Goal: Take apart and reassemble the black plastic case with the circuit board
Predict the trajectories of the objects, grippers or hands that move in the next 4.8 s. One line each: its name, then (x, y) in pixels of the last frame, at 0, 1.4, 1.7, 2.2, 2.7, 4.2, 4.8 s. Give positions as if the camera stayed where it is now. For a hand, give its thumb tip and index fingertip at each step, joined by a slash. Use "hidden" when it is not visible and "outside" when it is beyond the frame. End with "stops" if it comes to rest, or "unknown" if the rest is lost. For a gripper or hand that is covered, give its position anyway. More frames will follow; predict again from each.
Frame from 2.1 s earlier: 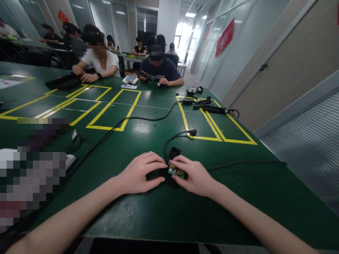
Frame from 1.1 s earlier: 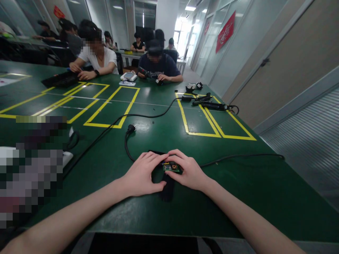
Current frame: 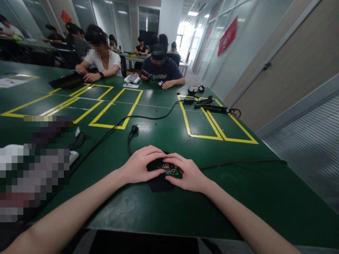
green circuit board with black power cord: (170, 169) (168, 161) (168, 158) (170, 162) (169, 165) stops
black plastic case base half: (161, 185) (161, 185) (161, 185) (161, 185) (161, 185) (169, 168) (169, 168)
black plastic case lid half: (162, 157) (169, 151) stops
left hand: (163, 170)/(167, 158) (156, 161)/(162, 161) (156, 157)/(160, 156) (157, 158)/(151, 166) (156, 165)/(152, 169) (157, 164)/(156, 167) (156, 165)/(155, 165)
right hand: (168, 177)/(162, 163) (174, 167)/(167, 155) (181, 158)/(181, 160) (183, 159)/(187, 168) (181, 164)/(181, 168) (180, 168)/(181, 170) (180, 165)/(183, 172)

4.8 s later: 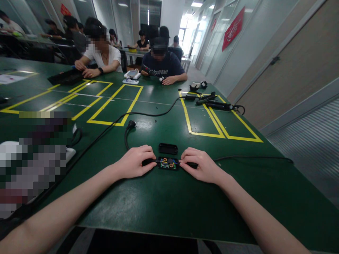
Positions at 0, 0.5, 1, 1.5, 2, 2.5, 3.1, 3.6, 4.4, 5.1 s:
black plastic case lid half: (168, 148) (168, 148) (169, 154) (169, 157) (168, 165) (167, 164) (167, 164) (168, 164) (169, 164) (174, 163)
left hand: (155, 163)/(154, 163) (159, 171)/(164, 152) (159, 172)/(164, 157) (159, 171)/(156, 163) (159, 172)/(159, 164) (160, 172)/(163, 162) (160, 174)/(165, 160) (164, 169)/(165, 162) (168, 172)/(169, 160) (167, 168)/(167, 159)
right hand: (180, 164)/(182, 170) (179, 158)/(171, 152) (180, 159)/(177, 162) (181, 161)/(181, 163) (178, 173)/(179, 169) (175, 173)/(175, 168) (172, 172)/(166, 162) (170, 171)/(167, 165) (169, 172)/(167, 164) (171, 173)/(168, 163)

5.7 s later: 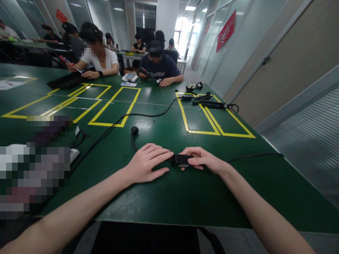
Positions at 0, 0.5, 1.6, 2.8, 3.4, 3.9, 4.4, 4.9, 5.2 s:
black plastic case base half: (183, 164) (252, 120) (241, 137) hidden (235, 139) hidden hidden hidden (231, 136)
black plastic case lid half: (183, 159) (256, 117) (241, 133) hidden (236, 133) (235, 132) (235, 132) hidden hidden
left hand: (168, 168)/(173, 154) (166, 167)/(172, 162) (166, 170)/(174, 161) (166, 170)/(173, 164) (166, 170)/(172, 166) (167, 170)/(172, 167) (167, 170)/(171, 169) stops
right hand: (188, 161)/(181, 158) (252, 118)/(252, 122) (232, 136)/(238, 133) unknown

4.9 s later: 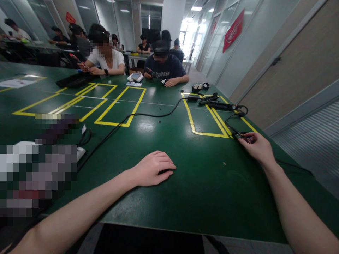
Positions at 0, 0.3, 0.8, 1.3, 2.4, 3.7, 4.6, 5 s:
green circuit board with black power cord: (242, 136) (245, 136) hidden hidden (165, 174) (168, 169) (170, 170) (169, 167)
black plastic case base half: hidden (239, 138) hidden hidden hidden (166, 184) (167, 183) (170, 180)
left hand: (172, 173)/(176, 172) (172, 172)/(176, 172) (172, 172)/(176, 172) (172, 173)/(176, 172) (175, 183)/(172, 167) (165, 178)/(172, 152) (158, 156)/(159, 156) (159, 165)/(163, 158)

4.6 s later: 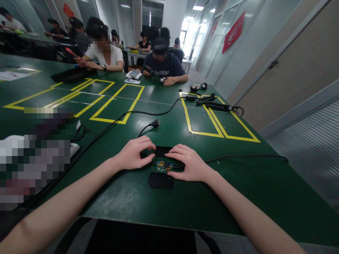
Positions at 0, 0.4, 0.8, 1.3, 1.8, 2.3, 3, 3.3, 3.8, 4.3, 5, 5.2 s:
green circuit board with black power cord: (164, 167) (163, 164) (163, 159) (163, 155) (163, 151) (166, 151) (168, 165) (168, 164) (167, 161) stops
black plastic case base half: (161, 181) (164, 177) (165, 177) (165, 170) (166, 170) (166, 170) (166, 170) (166, 170) (166, 164) stops
black plastic case lid half: (163, 151) (164, 151) (164, 147) (164, 145) stops
left hand: (153, 154)/(155, 153) (154, 162)/(159, 156) (154, 157)/(158, 151) (155, 152)/(157, 147) (155, 148)/(153, 150) (156, 146)/(153, 152) (159, 157)/(153, 163) (159, 157)/(154, 162) (158, 157)/(153, 160) (157, 158)/(151, 161) (154, 158)/(153, 161) (154, 159)/(154, 160)
right hand: (167, 173)/(163, 157) (171, 168)/(164, 158) (169, 166)/(163, 151) (169, 164)/(162, 147) (180, 153)/(183, 156) (183, 147)/(184, 152) (180, 151)/(187, 160) (179, 153)/(189, 164) (179, 154)/(190, 161) (177, 158)/(185, 164) (176, 160)/(179, 167) (176, 161)/(178, 166)

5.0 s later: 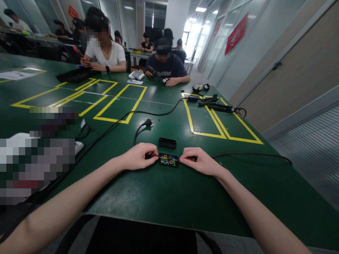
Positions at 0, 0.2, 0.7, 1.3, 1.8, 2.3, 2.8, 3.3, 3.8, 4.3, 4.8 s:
black plastic case lid half: (167, 143) (167, 143) (167, 143) (167, 143) (167, 143) (169, 147) (171, 147) (169, 149) (168, 149) (168, 151) (167, 157)
left hand: (157, 158)/(155, 161) (157, 159)/(156, 160) (157, 155)/(159, 158) (159, 151)/(160, 152) (163, 168)/(166, 145) (160, 163)/(166, 150) (158, 163)/(167, 142) (157, 164)/(164, 142) (157, 163)/(164, 141) (158, 163)/(162, 149) (158, 163)/(162, 156)
right hand: (178, 161)/(181, 167) (178, 161)/(180, 166) (178, 158)/(180, 163) (178, 157)/(180, 162) (178, 156)/(176, 153) (176, 153)/(174, 151) (176, 154)/(172, 143) (176, 154)/(171, 146) (175, 153)/(170, 146) (176, 153)/(172, 152) (171, 165)/(174, 159)

